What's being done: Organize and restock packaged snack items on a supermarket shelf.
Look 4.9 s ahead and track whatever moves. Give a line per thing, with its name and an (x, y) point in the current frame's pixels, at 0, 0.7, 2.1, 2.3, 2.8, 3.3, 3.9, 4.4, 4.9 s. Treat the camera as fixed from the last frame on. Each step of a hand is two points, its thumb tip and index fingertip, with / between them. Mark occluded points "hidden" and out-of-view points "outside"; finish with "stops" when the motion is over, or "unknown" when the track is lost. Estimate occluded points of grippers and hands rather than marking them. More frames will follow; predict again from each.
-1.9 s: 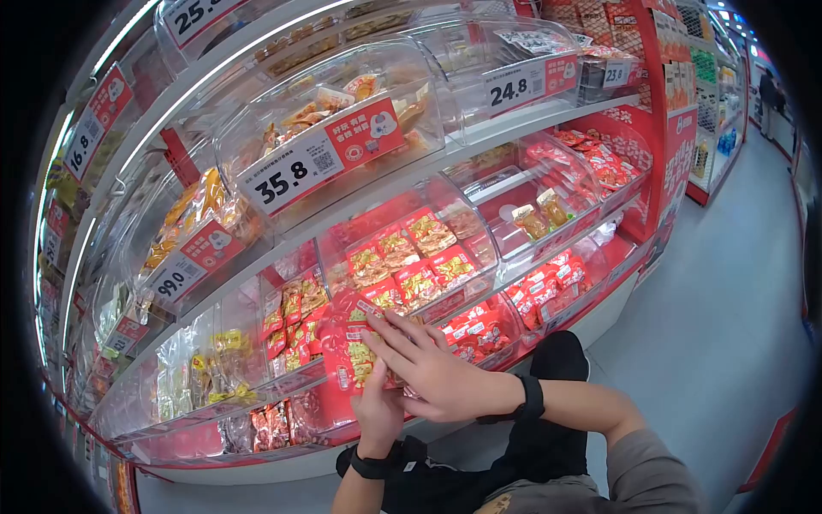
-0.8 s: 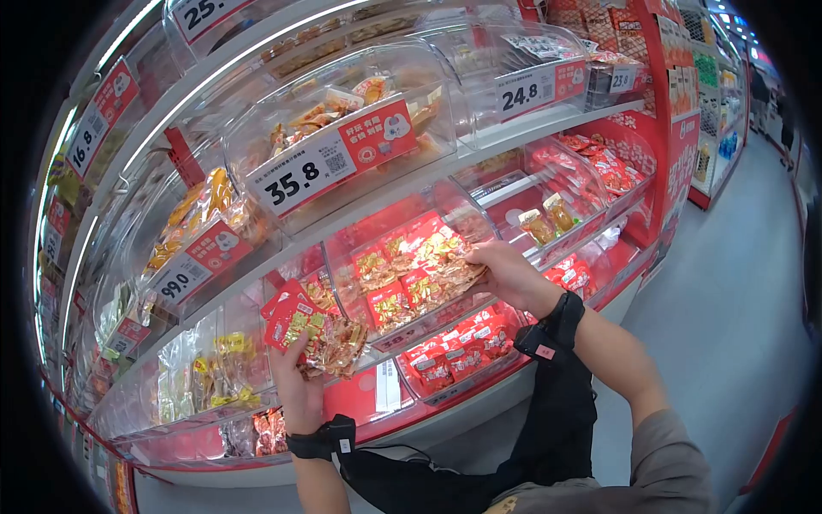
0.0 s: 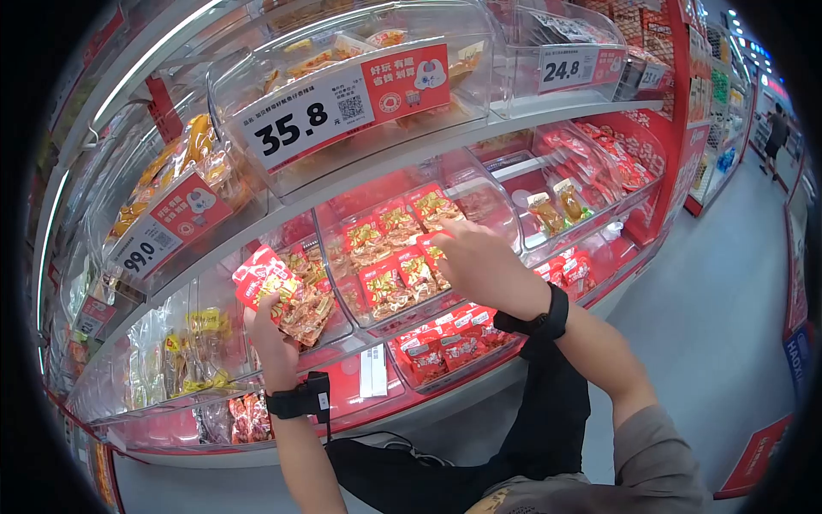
red snack packet: (285, 296) (291, 303) (292, 283) (291, 283) (322, 244) (405, 214) stops
left hand: (272, 295)/(268, 282) (275, 301)/(266, 286) (281, 289)/(278, 277) (275, 303)/(269, 277) (282, 291)/(287, 269) (295, 289)/(303, 284) (302, 293)/(305, 292) (359, 276)/(349, 258) (378, 262)/(366, 238)
right hand: (444, 262)/(443, 243) (417, 270)/(441, 265) (372, 232)/(386, 228) (369, 219)/(378, 215) (328, 236)/(334, 239) (409, 205)/(413, 211) (407, 258)/(415, 234) (416, 247)/(427, 239) (424, 246)/(434, 243)

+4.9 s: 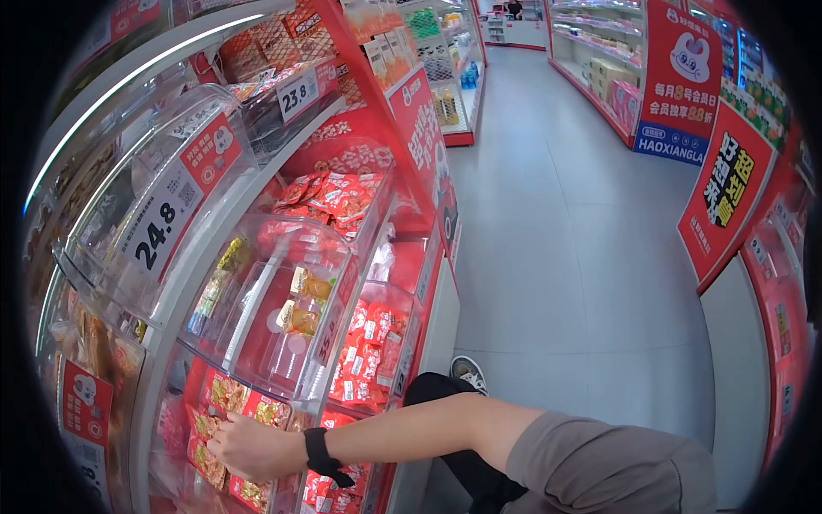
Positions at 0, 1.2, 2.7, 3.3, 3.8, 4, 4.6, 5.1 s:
red snack packet: hidden outside hidden (195, 507) (198, 432) (209, 421) hidden hidden
left hand: (223, 490)/(202, 473) outside outside outside outside outside outside outside
right hand: (228, 463)/(232, 453) outside outside/(229, 503) (210, 430)/(213, 432) (200, 387)/(202, 370) (210, 393)/(210, 367) (230, 407)/(231, 393) (223, 416)/(219, 400)

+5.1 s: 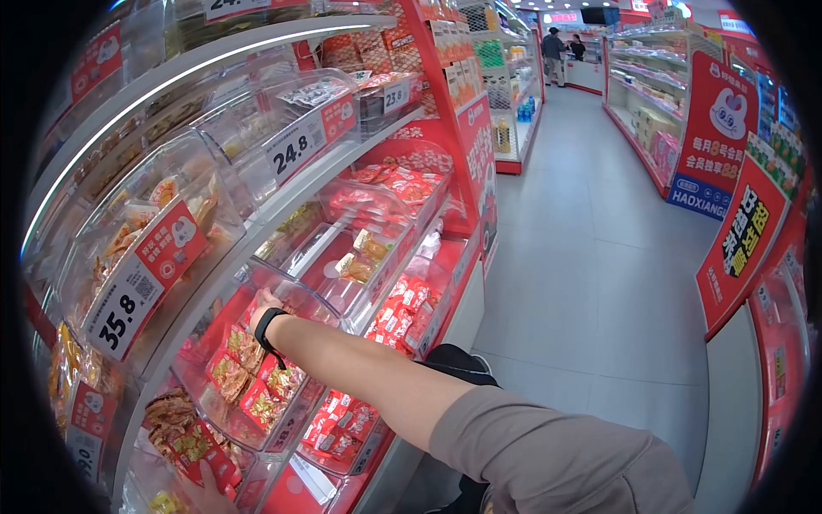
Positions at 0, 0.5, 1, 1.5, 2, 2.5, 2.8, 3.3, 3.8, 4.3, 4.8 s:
red snack packet: (190, 441) (190, 434) (191, 435) (208, 432) (240, 369) (275, 378) hidden hidden hidden hidden hidden
red snack packet: hidden (177, 446) (179, 446) (190, 447) (192, 452) (194, 452) (195, 452) (217, 443) (268, 364) (278, 372) (278, 372)
left hand: (201, 462)/(171, 451) (198, 460)/(193, 450) (200, 460)/(194, 449) (202, 461)/(198, 451) (189, 461)/(187, 455) (189, 458)/(188, 452) (195, 471)/(187, 458) (197, 467)/(195, 452) (204, 458)/(205, 450) (214, 464)/(199, 459) (223, 483)/(196, 477)
right hand: (258, 338)/(258, 326) (251, 363)/(228, 349) (241, 354)/(232, 344) (208, 421)/(195, 407) (251, 364)/(249, 354) (278, 401)/(288, 390) (252, 398)/(255, 388) (212, 431)/(201, 419) (265, 357)/(264, 352) (277, 360)/(272, 341) (273, 364)/(275, 356)

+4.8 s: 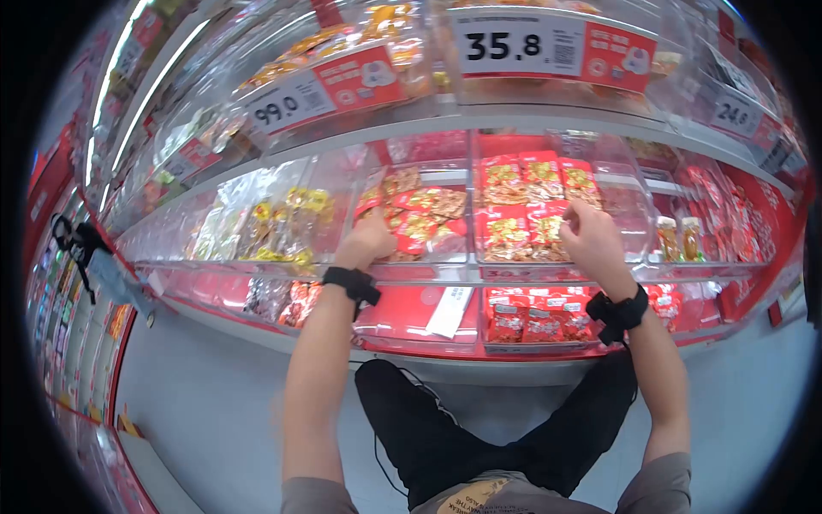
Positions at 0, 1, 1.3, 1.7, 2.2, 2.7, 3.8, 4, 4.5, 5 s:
red snack packet: hidden (406, 221) (394, 221) (435, 278) (593, 215) (590, 238) stops
red snack packet: hidden hidden hidden (432, 283) (440, 259) (465, 273) (530, 256) (570, 176) (573, 178) (542, 176)
left hand: (393, 240)/(374, 213) (359, 217)/(368, 209) (330, 224)/(341, 213) (351, 267)/(368, 258) (397, 267)/(414, 261) (413, 274)/(431, 272) (418, 244)/(424, 214) (395, 218)/(377, 187) (383, 239)/(365, 216) (367, 211)/(363, 200)
right hand: (566, 224)/(572, 220) (561, 229)/(563, 223) (493, 261)/(492, 225) (484, 268)/(472, 242) (612, 222)/(631, 194) (556, 238)/(568, 243) (558, 254)/(556, 246) (589, 179)/(591, 175) (574, 168)/(580, 156) (570, 217)/(560, 194)

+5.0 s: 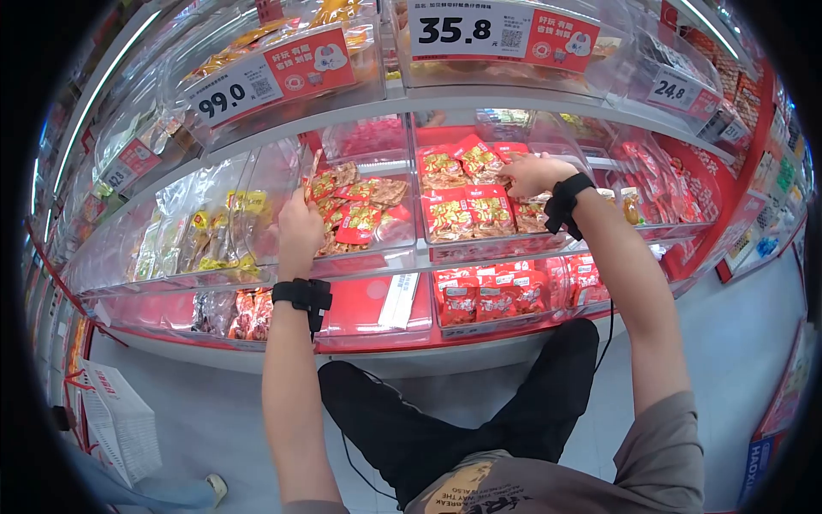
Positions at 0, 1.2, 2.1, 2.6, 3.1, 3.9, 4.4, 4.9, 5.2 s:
red snack packet: hidden hidden (315, 207) (304, 187) (479, 305) (493, 146) (479, 159) stops
left hand: (309, 206)/(305, 195) (352, 228)/(338, 202) (323, 233)/(315, 222) (318, 230)/(302, 211) (436, 352)/(452, 322) (355, 225)/(327, 212) (354, 237)/(322, 217) (352, 235)/(317, 218) (330, 224)/(316, 220)
right hand: (512, 194)/(500, 174) (542, 200)/(527, 181) (458, 225)/(467, 226) (474, 212)/(479, 215) (516, 266)/(502, 207) (504, 141)/(503, 139) (484, 165)/(482, 155) (483, 186)/(474, 169) (481, 184)/(473, 167)

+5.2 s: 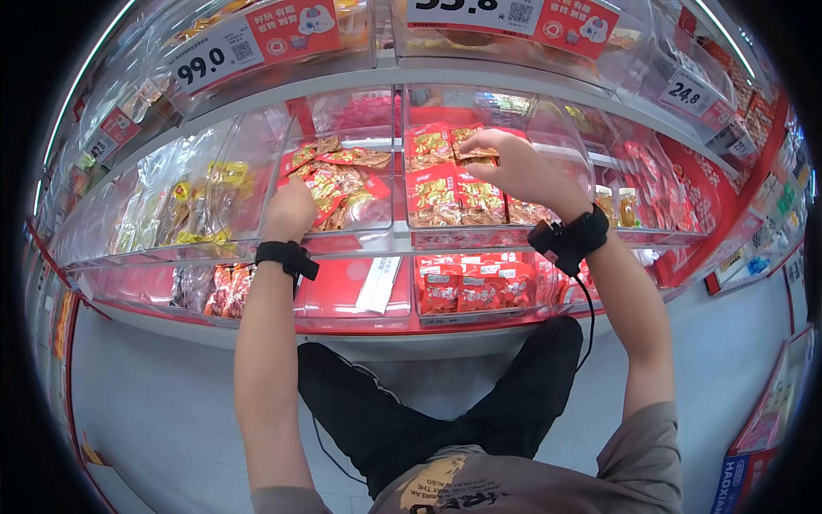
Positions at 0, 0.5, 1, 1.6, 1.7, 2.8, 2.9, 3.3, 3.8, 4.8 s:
red snack packet: (312, 193) (336, 174) (495, 185) (489, 190) (487, 192) (494, 195) stops
red snack packet: hidden hidden hidden hidden (302, 206) (438, 292) (451, 281) (470, 243) (491, 131) (481, 146)
left hand: (311, 200)/(297, 195) (282, 167)/(288, 176) (321, 181)/(308, 167) (315, 216)/(292, 210) (302, 207)/(288, 205) (427, 306)/(432, 257) (416, 297)/(423, 262) (460, 304)/(474, 281) (331, 213)/(310, 173) (298, 200)/(298, 186)
right hand: (473, 167)/(466, 149) (509, 193)/(499, 165) (513, 183)/(509, 194) (505, 191)/(512, 172) (506, 189)/(513, 176) (462, 279)/(454, 260) (469, 268)/(469, 247) (475, 254)/(455, 252) (495, 123)/(499, 128) (504, 168)/(503, 147)

